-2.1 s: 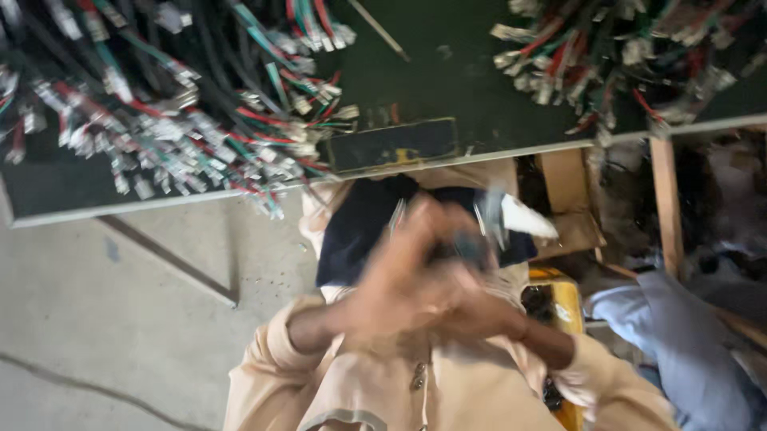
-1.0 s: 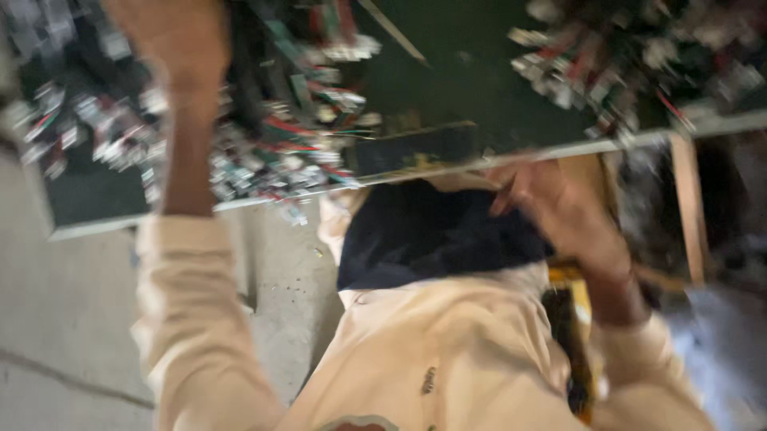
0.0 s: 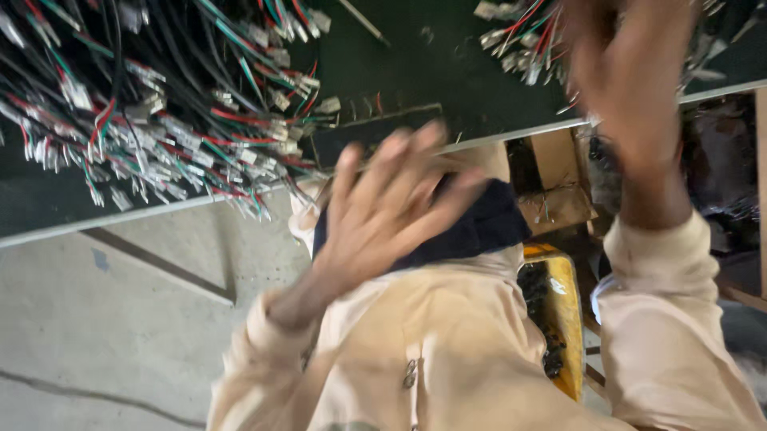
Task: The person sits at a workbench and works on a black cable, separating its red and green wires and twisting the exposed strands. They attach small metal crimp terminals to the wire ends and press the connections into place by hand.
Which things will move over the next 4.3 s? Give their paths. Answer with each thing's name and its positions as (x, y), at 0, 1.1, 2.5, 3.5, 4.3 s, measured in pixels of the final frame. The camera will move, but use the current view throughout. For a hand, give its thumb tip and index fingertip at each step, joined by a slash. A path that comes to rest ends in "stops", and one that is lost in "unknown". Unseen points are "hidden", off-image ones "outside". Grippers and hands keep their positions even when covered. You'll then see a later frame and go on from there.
black cable with red and green wires: hidden (445, 226) (426, 225) (425, 216) (422, 235)
left hand: (426, 174)/(473, 167) (435, 221)/(435, 224) (432, 236)/(421, 224) (425, 215)/(427, 215) (421, 223)/(420, 226)
right hand: (584, 17)/outside (469, 194)/(462, 197) (435, 209)/(436, 212) (438, 199)/(432, 208) (428, 208)/(428, 211)

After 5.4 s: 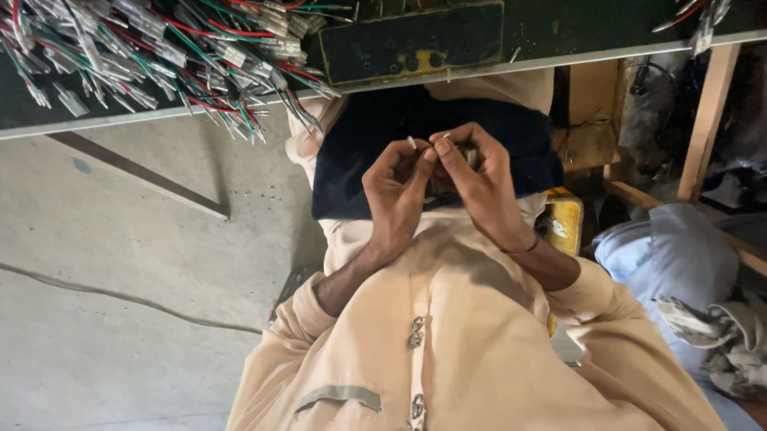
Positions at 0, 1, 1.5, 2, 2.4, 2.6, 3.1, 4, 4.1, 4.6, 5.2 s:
black cable with red and green wires: (434, 177) (443, 187) (419, 174) (413, 152) (433, 146) (436, 161) (429, 145) (422, 142) (426, 142) (422, 132) (417, 131)
left hand: (432, 153)/(432, 151) (434, 161)/(440, 169) (407, 168)/(407, 174) (405, 153)/(411, 148) (419, 142)/(419, 142) (429, 142)/(431, 136) (414, 121)/(419, 122) (401, 106)/(401, 114) (407, 109)/(404, 121) (407, 92)/(407, 100) (395, 90)/(396, 104)
right hand: (443, 145)/(436, 146) (437, 155)/(430, 140) (417, 148)/(411, 144) (405, 128)/(398, 119) (449, 155)/(441, 124) (467, 130)/(455, 121) (450, 85)/(436, 98) (425, 101)/(419, 106) (424, 99)/(415, 101) (424, 96)/(418, 100) (405, 91)/(403, 86)

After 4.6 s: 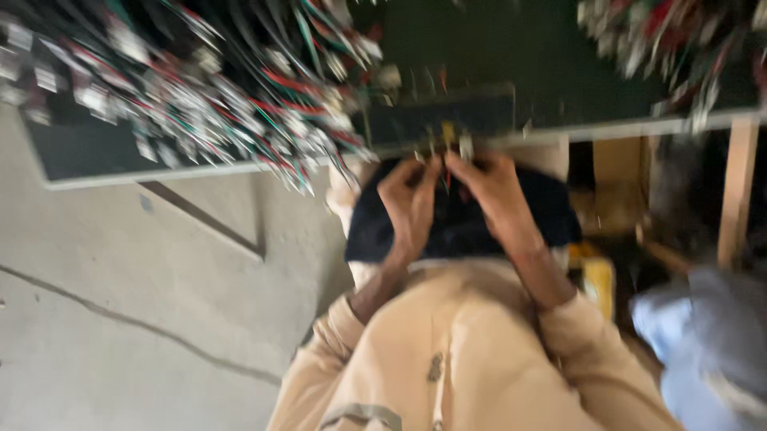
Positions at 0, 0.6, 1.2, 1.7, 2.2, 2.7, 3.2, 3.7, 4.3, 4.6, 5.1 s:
black cable with red and green wires: (447, 188) (442, 187) (447, 190) (446, 190) (447, 185) (450, 175) (457, 189) (448, 195) (455, 196) (460, 193) (466, 207)
left hand: (435, 154)/(434, 161) (424, 153)/(425, 164) (436, 151)/(434, 171) (432, 151)/(432, 172) (431, 135)/(438, 148) (442, 137)/(449, 160) (438, 147)/(451, 159) (397, 169)/(402, 197) (532, 209)/(560, 164) (544, 204)/(566, 183) (565, 214)/(586, 183)
right hand: (450, 158)/(444, 161) (433, 154)/(432, 150) (438, 146)/(435, 147) (439, 146)/(440, 151) (461, 158)/(433, 163) (435, 177)/(415, 155) (499, 166)/(488, 149) (514, 194)/(520, 182) (527, 191)/(525, 168) (569, 211)/(568, 205) (572, 195)/(567, 204)

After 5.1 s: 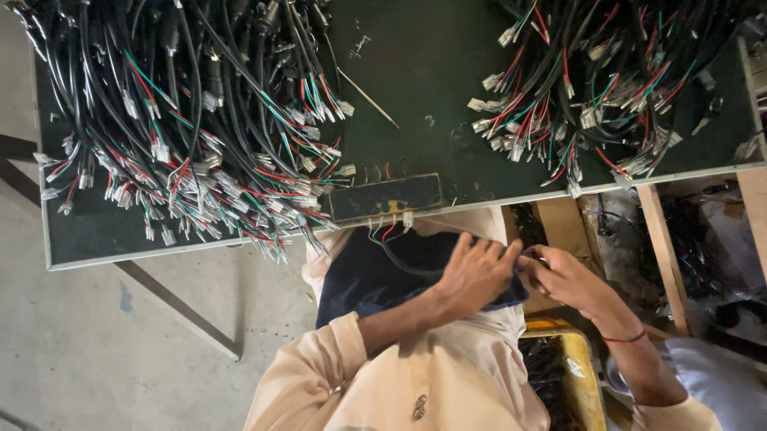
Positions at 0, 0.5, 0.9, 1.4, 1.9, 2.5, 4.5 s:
black cable with red and green wires: (425, 274) (427, 270) (431, 267) (421, 265) (415, 266) (413, 289) hidden
left hand: (507, 274)/(516, 245) (521, 274)/(509, 262) (511, 282)/(507, 268) (511, 262)/(492, 260) (487, 272)/(481, 262) (492, 296)/(476, 255) (409, 238)/(393, 190)
right hand: (511, 258)/(511, 267) (522, 274)/(532, 266) (516, 276)/(523, 278) (603, 233)/(604, 223) (488, 248)/(485, 228) (511, 249)/(500, 230) (505, 199)/(508, 178)

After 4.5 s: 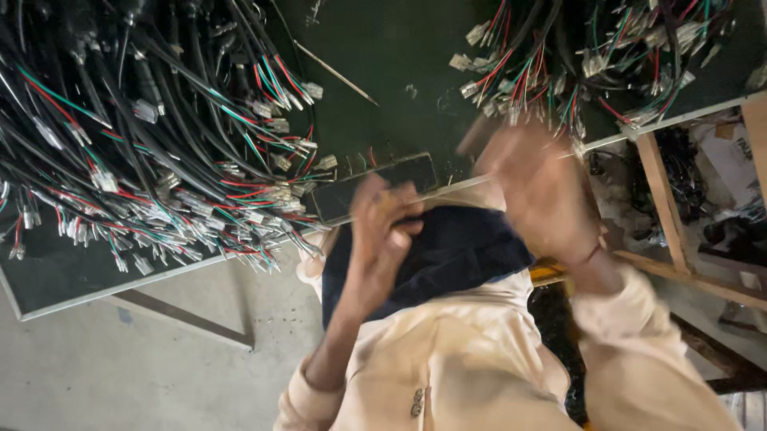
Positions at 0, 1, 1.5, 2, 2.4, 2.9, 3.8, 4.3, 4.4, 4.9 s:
black cable with red and green wires: hidden (415, 296) (403, 285) (446, 260) (445, 253) (442, 247) (427, 247) (447, 239) (453, 231) (422, 238)
left hand: (408, 231)/(383, 180) (511, 303)/(543, 274) (499, 299)/(510, 280) (455, 253)/(461, 243) (457, 254)/(458, 239) (434, 242)/(442, 235) (429, 247)/(426, 232) (453, 255)/(439, 235) (449, 258)/(439, 248) (422, 246)/(423, 238)
right hand: (506, 171)/(508, 148) (582, 278)/(551, 261) (558, 273)/(540, 249) (514, 225)/(501, 223) (486, 267)/(480, 258) (465, 233)/(452, 222) (432, 230)/(437, 223) (452, 229)/(448, 226) (458, 225)/(458, 221) (439, 230)/(429, 216)

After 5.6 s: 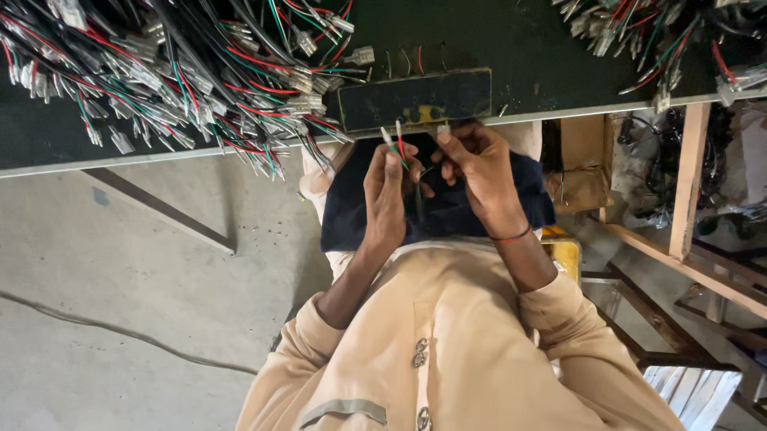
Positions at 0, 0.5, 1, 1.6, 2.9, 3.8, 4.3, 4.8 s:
black cable with red and green wires: (417, 192) (425, 192) (433, 196) (432, 197) (422, 196) (427, 197) (425, 195) (420, 193)
left hand: (396, 151)/(415, 152) (416, 153)/(414, 165) (432, 153)/(434, 162) (426, 155)/(427, 162) (410, 152)/(412, 161) (412, 153)/(417, 168) (412, 148)/(414, 164) (398, 145)/(401, 166)
right hand: (440, 131)/(441, 136) (444, 126)/(447, 132) (447, 127)/(445, 133) (445, 127)/(444, 132) (423, 143)/(417, 141) stops

